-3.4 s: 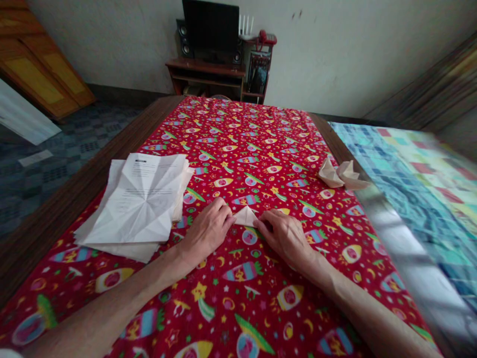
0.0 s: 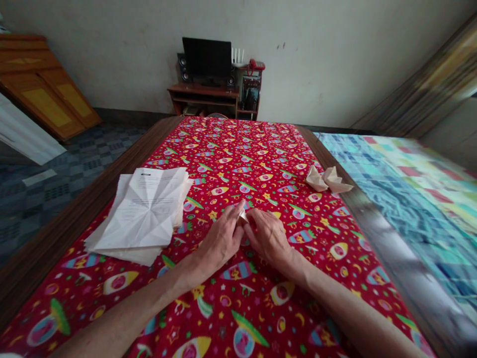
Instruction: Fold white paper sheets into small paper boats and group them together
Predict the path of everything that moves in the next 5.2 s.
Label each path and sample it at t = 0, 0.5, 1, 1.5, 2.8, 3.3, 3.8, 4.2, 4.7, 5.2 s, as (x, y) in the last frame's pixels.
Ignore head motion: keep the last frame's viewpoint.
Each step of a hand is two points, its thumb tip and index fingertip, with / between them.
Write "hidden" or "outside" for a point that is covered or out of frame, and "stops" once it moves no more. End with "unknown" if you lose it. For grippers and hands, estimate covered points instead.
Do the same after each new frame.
small folded paper boat: (243, 216) (247, 216) (244, 223) (245, 225) (246, 227) (245, 227) (246, 220) (240, 219) (247, 222) (249, 223)
left hand: (239, 224)/(246, 202) (240, 221)/(248, 210) (236, 224)/(243, 214) (237, 227)/(239, 230) (238, 224)/(230, 225) (235, 223)/(231, 225) (243, 227)/(241, 223) (231, 217)/(232, 220) (244, 225)/(243, 227) (245, 230)/(245, 232)
right hand: (247, 223)/(247, 225) (248, 220)/(250, 220) (252, 223)/(252, 225) (254, 230)/(251, 230) (252, 226)/(260, 230) (253, 227)/(256, 228) (248, 227)/(254, 232) (253, 222)/(251, 224) (256, 228)/(255, 229) (256, 231)/(254, 234)

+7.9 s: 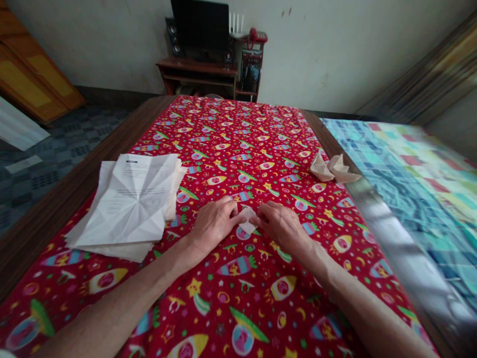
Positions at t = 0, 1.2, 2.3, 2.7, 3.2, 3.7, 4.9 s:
small folded paper boat: (247, 220) (250, 222) (250, 205) (248, 210) (256, 210) hidden (247, 210)
left hand: (243, 217)/(233, 218) (248, 215)/(246, 215) (228, 199)/(227, 203) (228, 204)/(228, 204) (250, 230)/(258, 210) (249, 230)/(255, 213) (234, 209)/(240, 201)
right hand: (253, 218)/(262, 222) (256, 223)/(258, 215) (272, 204)/(271, 208) (269, 207)/(268, 211) (268, 208)/(268, 212) (254, 235)/(247, 212) (258, 215)/(257, 204)

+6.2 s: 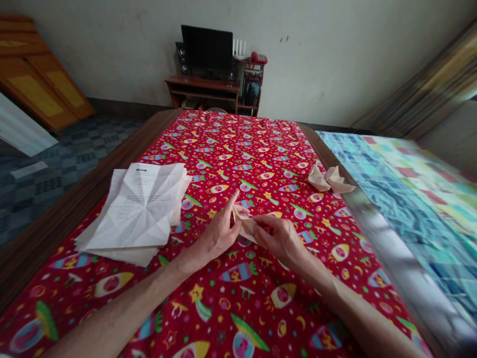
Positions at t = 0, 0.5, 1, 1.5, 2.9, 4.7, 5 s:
small folded paper boat: (247, 226) (250, 231) (253, 233) (248, 230) (328, 175) (322, 177) (329, 178)
left hand: (242, 221)/(239, 189) (244, 224)/(244, 198) (247, 228)/(247, 200) (254, 218)/(247, 202) (243, 218)/(251, 217) (243, 219)/(252, 218) (235, 217)/(249, 215)
right hand: (257, 228)/(250, 225) (254, 227)/(257, 231) (259, 226)/(262, 233) (261, 224)/(257, 213) (336, 169)/(331, 172) (321, 169)/(321, 176) (297, 202)/(300, 211)

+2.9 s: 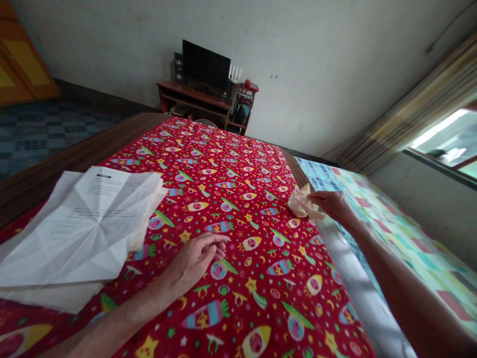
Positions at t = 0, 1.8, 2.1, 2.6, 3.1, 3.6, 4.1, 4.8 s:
creased white sheet with printed text: (93, 223) (93, 223) (93, 223) (93, 223) (90, 222) (90, 222) (84, 219) (199, 237)
left hand: (220, 245)/(229, 242) (220, 245)/(230, 243) (212, 244)/(227, 241) (98, 277)/(113, 234) (97, 275)/(116, 242) (107, 271)/(126, 241) (43, 238)/(36, 263) (201, 276)/(211, 270)
right hand: (312, 197)/(308, 199) (300, 196)/(299, 202) (277, 228)/(279, 237) (266, 244)/(268, 250) stops

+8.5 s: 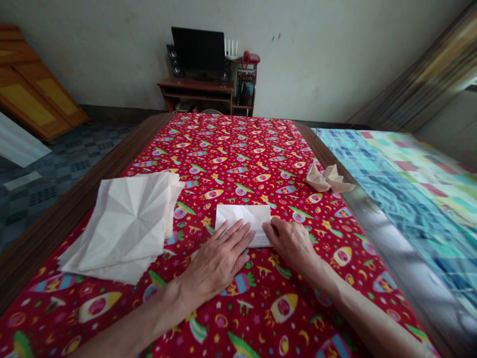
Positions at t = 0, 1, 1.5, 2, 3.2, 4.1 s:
left hand: (247, 254)/(256, 234) (249, 258)/(257, 236) (250, 259)/(256, 236) (250, 260)/(256, 236) (226, 264)/(237, 243) (249, 246)/(256, 224)
right hand: (267, 226)/(273, 235) (268, 224)/(274, 235) (269, 224)/(273, 229) (269, 223)/(275, 232) (274, 276)/(264, 247) (261, 235)/(254, 215)

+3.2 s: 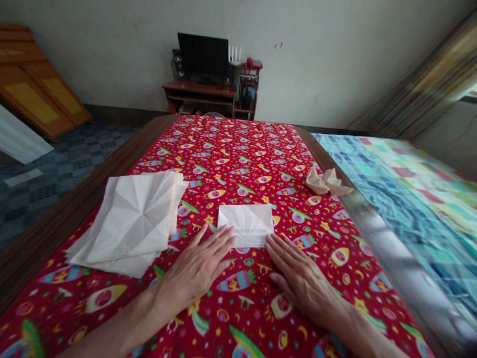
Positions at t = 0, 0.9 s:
left hand: (228, 261)/(238, 241) (250, 245)/(257, 224)
right hand: (274, 274)/(265, 245) (262, 234)/(255, 215)

